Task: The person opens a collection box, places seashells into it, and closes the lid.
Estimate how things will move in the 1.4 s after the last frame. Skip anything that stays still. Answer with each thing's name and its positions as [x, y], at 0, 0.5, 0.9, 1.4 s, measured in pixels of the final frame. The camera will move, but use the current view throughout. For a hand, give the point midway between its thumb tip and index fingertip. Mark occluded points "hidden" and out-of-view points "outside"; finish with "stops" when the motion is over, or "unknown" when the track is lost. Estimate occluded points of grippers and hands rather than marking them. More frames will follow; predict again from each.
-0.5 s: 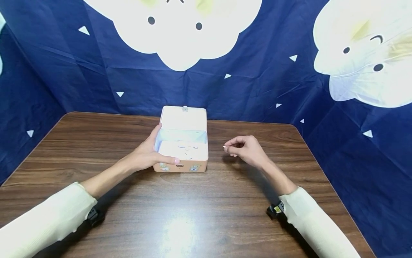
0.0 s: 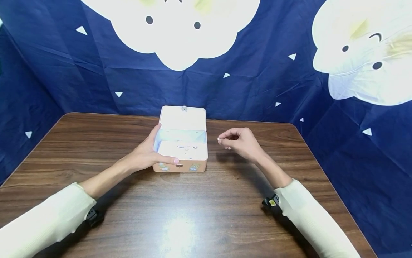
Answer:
small white seashell: [218, 139] [210, 134] [205, 134] [202, 136]
right hand: [213, 141] [205, 136] [200, 137] [197, 138]

